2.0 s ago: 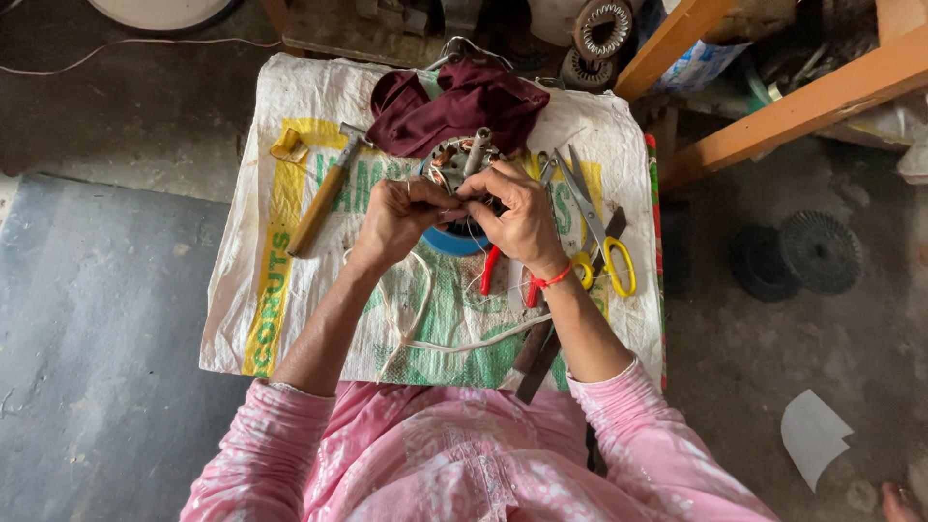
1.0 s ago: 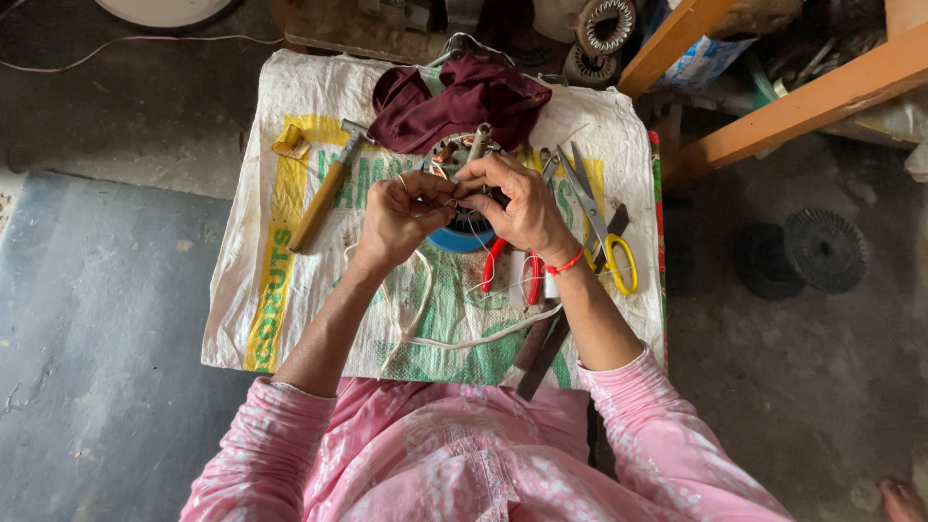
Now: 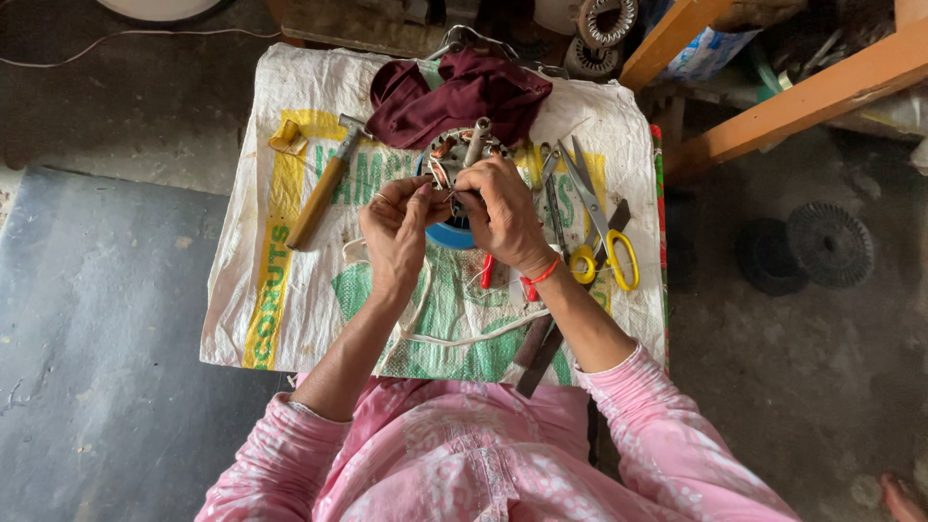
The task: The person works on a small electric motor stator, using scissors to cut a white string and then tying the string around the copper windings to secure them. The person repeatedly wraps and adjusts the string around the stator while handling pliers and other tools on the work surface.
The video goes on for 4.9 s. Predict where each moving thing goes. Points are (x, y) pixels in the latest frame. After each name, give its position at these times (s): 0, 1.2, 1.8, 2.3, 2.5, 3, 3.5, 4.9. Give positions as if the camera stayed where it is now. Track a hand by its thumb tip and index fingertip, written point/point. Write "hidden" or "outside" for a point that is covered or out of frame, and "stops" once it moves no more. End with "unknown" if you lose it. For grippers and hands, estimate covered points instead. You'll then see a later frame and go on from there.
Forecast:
thin white string: (452, 200) (455, 202) (456, 205) (455, 207) (465, 215) (470, 219) stops
left hand: (427, 188)/(431, 180) (443, 197)/(451, 185) (430, 197)/(438, 190) (439, 204)/(444, 188) (438, 202)/(445, 190) (443, 206)/(448, 191) (441, 203)/(447, 192) (453, 205)/(454, 200)

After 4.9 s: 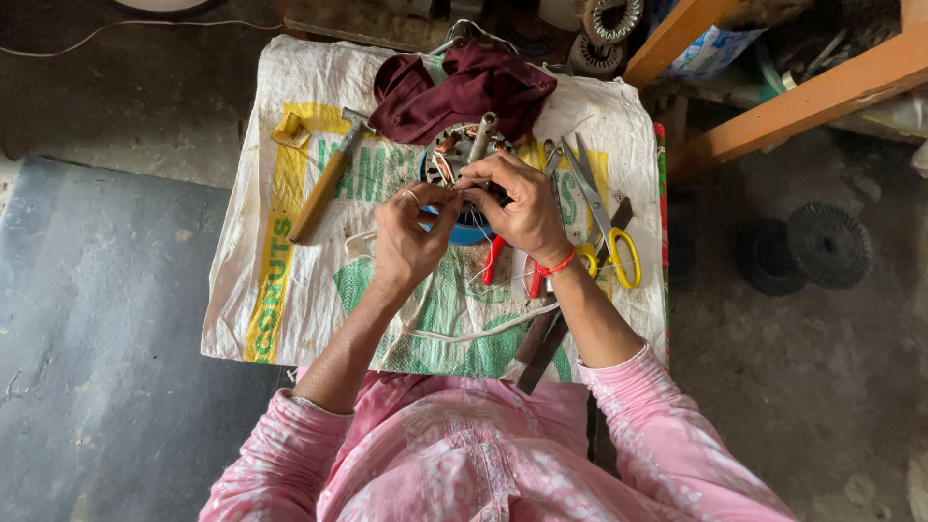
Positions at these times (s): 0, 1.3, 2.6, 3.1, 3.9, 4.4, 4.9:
thin white string: (476, 220) (473, 219) (466, 199) (472, 188) (478, 199) (475, 234) (423, 288)
left hand: (455, 201)/(456, 196) (449, 196)/(454, 186) (438, 196)/(444, 189) (439, 195)/(445, 186) (433, 225)/(430, 201) (495, 318)/(499, 279) (334, 223)/(358, 238)
right hand: (465, 191)/(467, 173) (463, 188)/(469, 180) (471, 193)/(480, 173) (484, 171)/(496, 177) (491, 197)/(497, 205) (476, 282)/(475, 273) (478, 327)/(460, 312)

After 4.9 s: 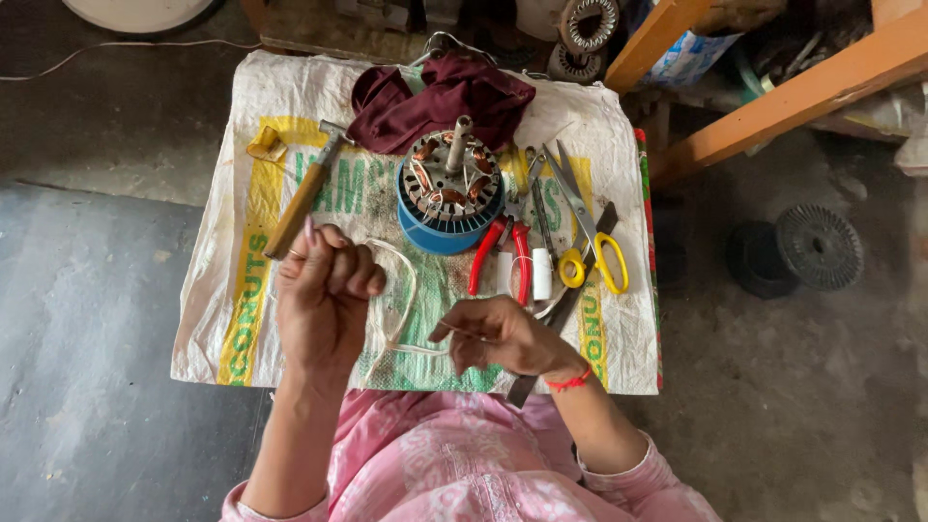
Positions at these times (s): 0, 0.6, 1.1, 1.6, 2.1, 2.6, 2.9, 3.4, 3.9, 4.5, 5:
thin white string: (406, 297) (434, 268) (429, 225) (455, 245) (423, 223) (452, 233) (466, 253) (473, 231) (436, 250) (433, 248) (426, 246)
left hand: (314, 236)/(339, 249) (428, 292)/(381, 215) (234, 248)/(239, 255) (497, 294)/(462, 202) (289, 254)/(297, 257) (422, 263)/(420, 247) (457, 244)/(470, 245) (462, 259)/(456, 265) (463, 268)/(462, 271) (486, 281)/(475, 292) (445, 270)/(441, 284)
right hand: (463, 334)/(444, 320) (497, 254)/(497, 250) (593, 198)/(597, 190) (466, 231)/(471, 222) (523, 197)/(525, 188) (482, 241)/(482, 228) (487, 241)/(485, 226) (519, 165)/(526, 160) (467, 256)/(468, 255) (484, 218)/(486, 220) (513, 223)/(514, 213)

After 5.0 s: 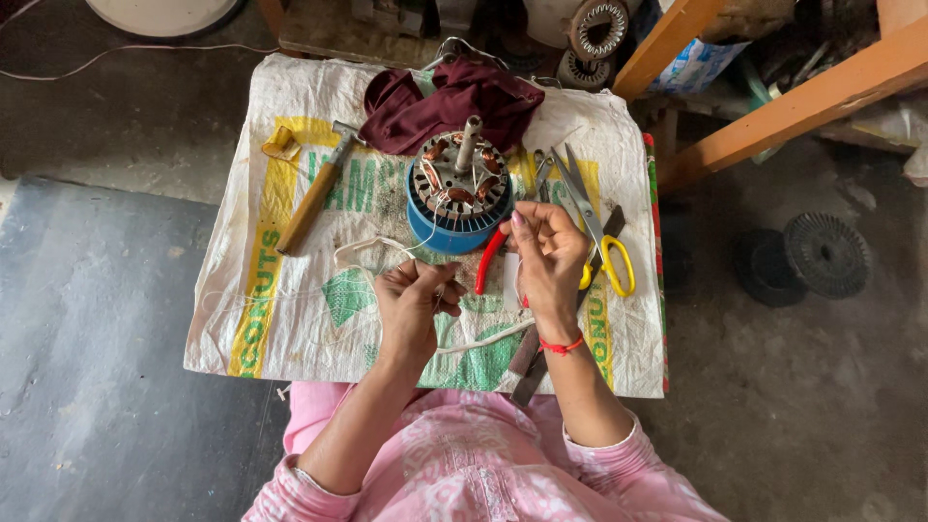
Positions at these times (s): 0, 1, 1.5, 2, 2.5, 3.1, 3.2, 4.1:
thin white string: (431, 239) (460, 223) (468, 216) (448, 206) (446, 204) (448, 220) (451, 221) (634, 240)
left hand: (448, 263)/(444, 276) (442, 233)/(443, 243) (453, 228)/(451, 241) (457, 212)/(456, 227) (454, 213)/(454, 216) (462, 237)/(454, 225) (464, 242)/(458, 229) (465, 265)/(450, 242)
right hand: (515, 218)/(517, 208) (512, 222)/(512, 213) (501, 204)/(502, 196) (472, 184)/(452, 169) (465, 183)/(450, 171) (482, 195)/(459, 155) (484, 194)/(459, 150) (832, 210)/(826, 218)

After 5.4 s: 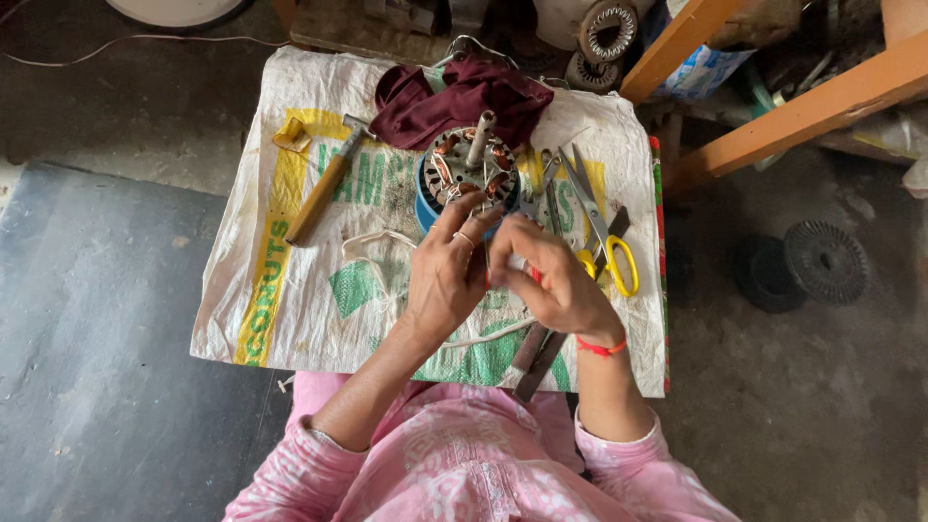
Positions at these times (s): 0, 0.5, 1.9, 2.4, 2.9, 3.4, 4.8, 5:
thin white string: (486, 225) (502, 265) (483, 179) (458, 177) (455, 188) (448, 229) (500, 197) (493, 202)
left hand: (485, 249)/(493, 208) (532, 406)/(556, 382) (478, 350)/(499, 298) (448, 228)/(450, 207) (448, 220)/(455, 201) (450, 219)/(434, 168) (426, 172)/(441, 165) (417, 190)/(432, 176)
right hand: (500, 276)/(510, 269) (486, 203)/(479, 219) (473, 191)/(476, 197) (462, 153)/(457, 164) (473, 169)/(464, 177) (457, 280)/(443, 274) (541, 205)/(524, 211) (544, 212)/(527, 218)

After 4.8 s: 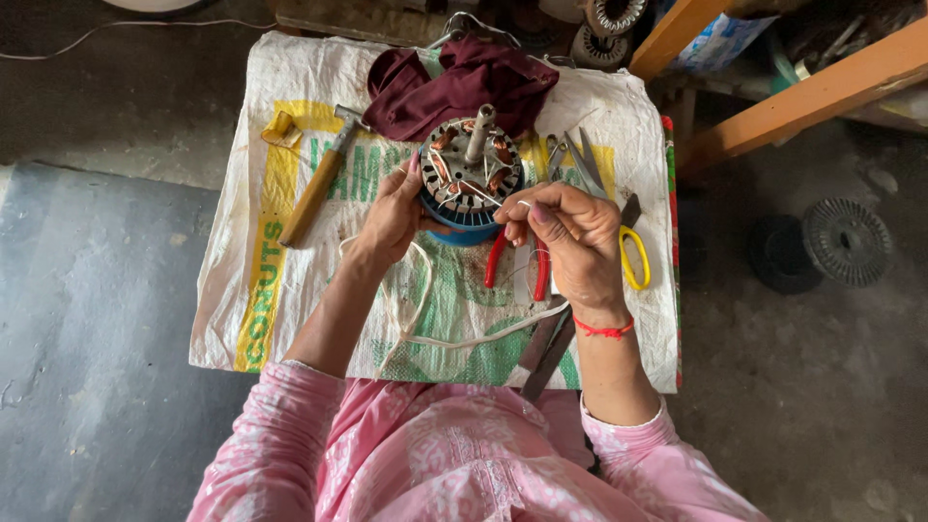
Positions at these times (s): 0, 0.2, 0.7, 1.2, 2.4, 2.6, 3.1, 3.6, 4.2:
thin white string: (490, 199) (483, 205) (467, 197) (459, 185) (452, 229) (451, 232) (447, 255) (489, 268) (497, 246)
motor stator with copper windings on blue base: (470, 168) (453, 178) (445, 189) stops
left hand: (413, 169)/(430, 159) (405, 188)/(421, 172) (427, 214)/(383, 187) (457, 225)/(443, 194) (441, 222)/(443, 203) (448, 220)/(451, 198) (447, 212)/(448, 209) stops
right hand: (533, 208)/(515, 214) (537, 216)/(519, 222) (518, 168)/(503, 170) (471, 193)/(460, 179) (462, 234)/(466, 241) (458, 245)/(459, 248) (437, 286)/(442, 269) (522, 323)/(532, 320) (538, 250)/(543, 247)

